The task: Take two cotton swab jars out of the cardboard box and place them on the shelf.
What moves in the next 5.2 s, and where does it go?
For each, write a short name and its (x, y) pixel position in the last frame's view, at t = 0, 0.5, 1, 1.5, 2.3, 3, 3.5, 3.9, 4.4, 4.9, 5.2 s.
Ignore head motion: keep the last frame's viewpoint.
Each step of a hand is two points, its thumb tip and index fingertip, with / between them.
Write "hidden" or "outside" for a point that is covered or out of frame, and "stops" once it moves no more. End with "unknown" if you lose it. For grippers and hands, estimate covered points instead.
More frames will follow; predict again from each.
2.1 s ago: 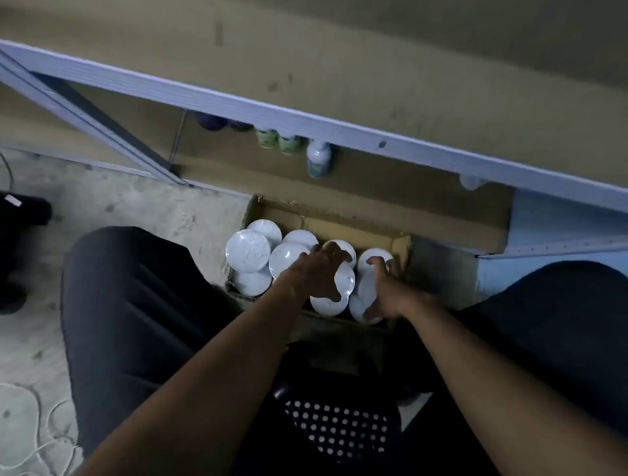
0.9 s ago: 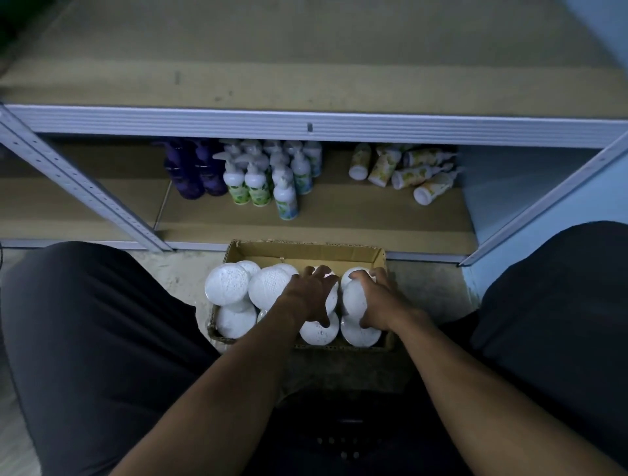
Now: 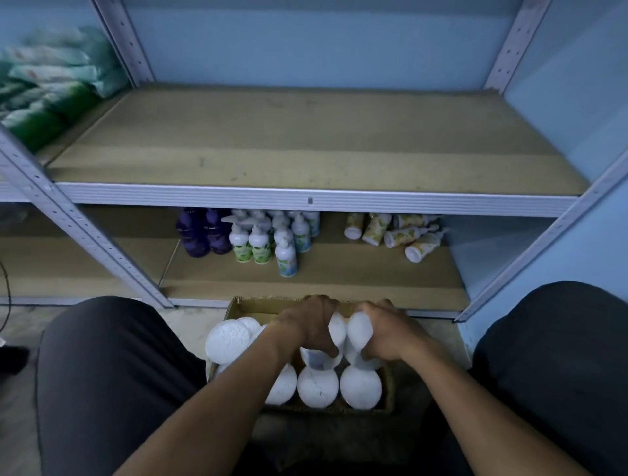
white cotton swab jar: (327, 342) (350, 286) (392, 164) (412, 149) (414, 158) (421, 154) (433, 135) (441, 117) (445, 104) (446, 96) (447, 92)
white cotton swab jar: (361, 341) (406, 293) (474, 168) (486, 147) (476, 159) (477, 152) (481, 132) (483, 115) (484, 99) (484, 92) (484, 88)
left hand: (336, 352)/(335, 311) (367, 301)/(362, 259) (418, 168)/(432, 114) (444, 141)/(454, 99) (436, 162)/(437, 112) (427, 152)/(433, 114) (440, 130)/(438, 105) (452, 113)/(446, 92) (455, 98)/(449, 76) (458, 89)/(455, 64) (458, 86)/(452, 66)
right hand: (362, 355)/(356, 308) (398, 304)/(393, 245) (456, 165)/(462, 125) (471, 140)/(485, 106) (481, 165)/(468, 111) (484, 143)/(465, 108) (493, 120)/(476, 88) (493, 102)/(477, 76) (493, 86)/(477, 66) (489, 82)/(479, 58) (493, 76)/(481, 53)

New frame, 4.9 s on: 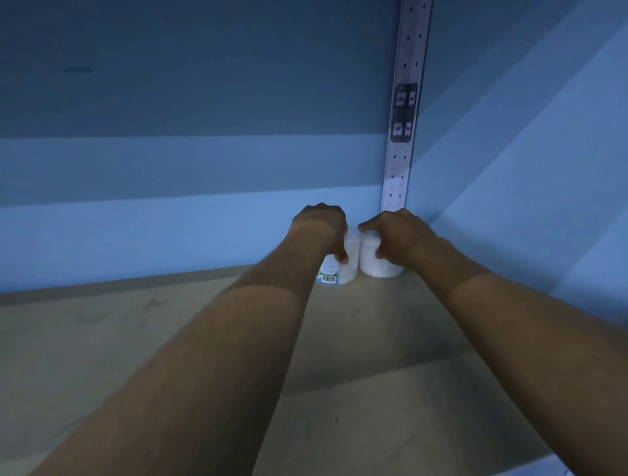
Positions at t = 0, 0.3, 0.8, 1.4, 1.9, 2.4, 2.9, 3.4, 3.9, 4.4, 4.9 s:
white cotton swab jar: (339, 259) (340, 255) (343, 253) (334, 244) stops
white cotton swab jar: (378, 255) (377, 251) (378, 247) (380, 242) stops
left hand: (347, 260)/(336, 231) (346, 256)/(334, 234) (349, 254)/(337, 231) (333, 249)/(321, 209) (255, 323)/(244, 264) outside/(112, 398) outside outside outside outside outside
right hand: (380, 246)/(360, 222) (381, 239)/(361, 218) (379, 239)/(361, 214) (378, 247)/(360, 206) (290, 339)/(289, 274) outside/(156, 396) outside outside outside outside outside

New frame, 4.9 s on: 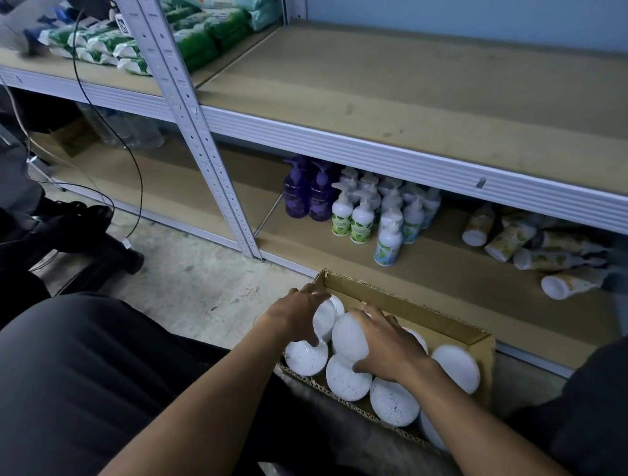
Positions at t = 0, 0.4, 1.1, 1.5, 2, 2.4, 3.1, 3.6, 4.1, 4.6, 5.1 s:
white cotton swab jar: (319, 322) (324, 320) (328, 303) (334, 271) (466, 123) outside outside outside outside outside (611, 50)
white cotton swab jar: (350, 340) (349, 338) (358, 309) (377, 277) (547, 156) outside outside outside outside outside outside
left hand: (313, 343)/(327, 291) (317, 339)/(327, 292) (319, 315)/(332, 265) (330, 284)/(342, 231) (446, 140)/(463, 63) outside outside outside (627, 109)/outside (627, 71)/outside (620, 55)/outside
right hand: (355, 366)/(352, 305) (356, 362)/(349, 307) (360, 331)/(358, 269) (379, 298)/(371, 239) (530, 177)/(520, 84) outside outside outside outside outside outside

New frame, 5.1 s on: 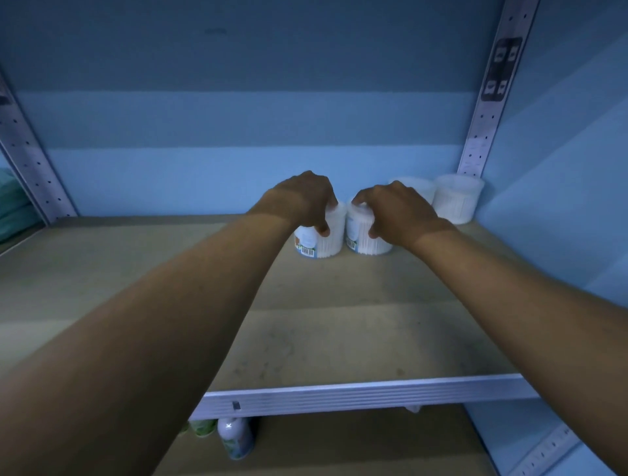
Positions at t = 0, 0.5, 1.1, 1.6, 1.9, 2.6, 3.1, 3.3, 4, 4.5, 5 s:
white cotton swab jar: (321, 232) (322, 217) (323, 208) (324, 205) stops
white cotton swab jar: (366, 230) (363, 215) (362, 208) (362, 205) (361, 203) (366, 200) stops
left hand: (331, 232)/(332, 200) (329, 214)/(332, 186) (329, 203)/(332, 177) (329, 200)/(331, 175) (329, 201)/(331, 177) (327, 216)/(320, 184) (287, 300)/(285, 243) (245, 377)/(254, 301) outside outside outside
right hand: (378, 225)/(355, 198) (374, 207)/(355, 184) (373, 201)/(356, 182) (371, 197)/(355, 174) (375, 198)/(359, 179) (377, 221)/(374, 189) (342, 287)/(333, 232) (328, 345)/(316, 281) outside/(297, 460) outside outside

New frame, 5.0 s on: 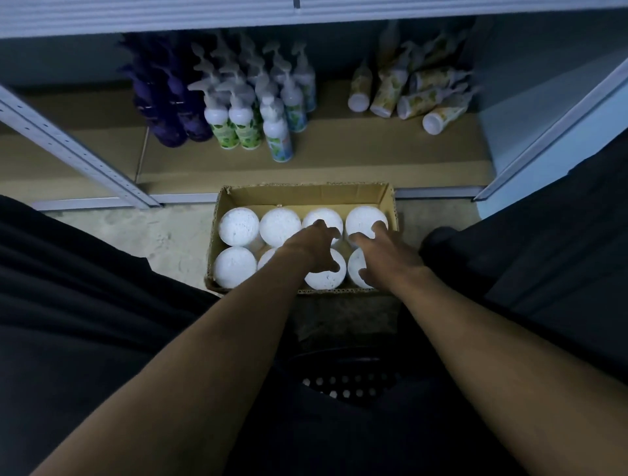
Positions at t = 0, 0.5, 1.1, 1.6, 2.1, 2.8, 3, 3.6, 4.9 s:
white cotton swab jar: (326, 270) (331, 269) (332, 270) (333, 269) (331, 263) (314, 218) (306, 177) outside outside
white cotton swab jar: (361, 269) (359, 267) (359, 269) (360, 268) (357, 261) (352, 212) (350, 170) outside outside
left hand: (337, 266)/(336, 233) (338, 283)/(334, 247) (340, 280)/(330, 245) (343, 279)/(330, 244) (342, 276)/(331, 240) (328, 226)/(313, 177) (326, 193)/(304, 141) outside outside
right hand: (365, 267)/(355, 235) (356, 277)/(355, 243) (354, 285)/(356, 248) (362, 281)/(358, 248) (358, 277)/(354, 243) (350, 222)/(339, 183) (347, 187)/(338, 144) outside outside

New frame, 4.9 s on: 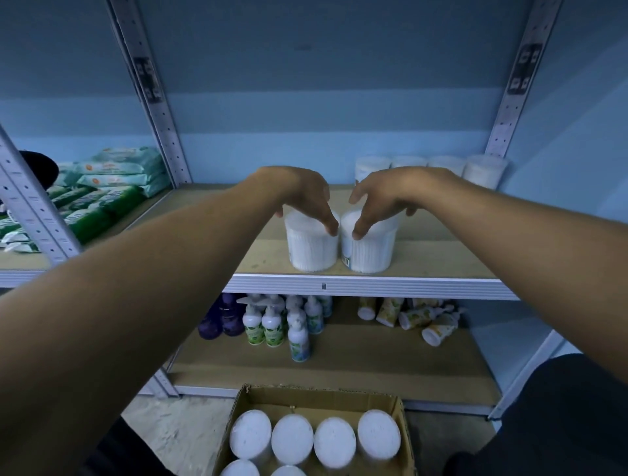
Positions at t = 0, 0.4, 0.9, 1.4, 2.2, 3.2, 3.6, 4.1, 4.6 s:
white cotton swab jar: (312, 239) (313, 240) (311, 231) (306, 213) (301, 193) (303, 179) stops
white cotton swab jar: (369, 241) (367, 242) (359, 231) (348, 213) (337, 191) (334, 178) stops
left hand: (339, 230)/(327, 201) (328, 245)/(330, 212) (321, 230)/(324, 204) (316, 211)/(317, 187) (310, 190)/(309, 171) (312, 175)/(311, 158) (313, 174)/(311, 157) (311, 176)/(307, 152) (310, 198)/(305, 170)
right hand: (353, 237)/(355, 201) (365, 252)/(345, 212) (361, 233)/(340, 201) (348, 216)/(332, 187) (335, 195)/(323, 169) (334, 180)/(324, 157) (333, 179)/(325, 156) (329, 176)/(328, 148) (333, 196)/(329, 167)

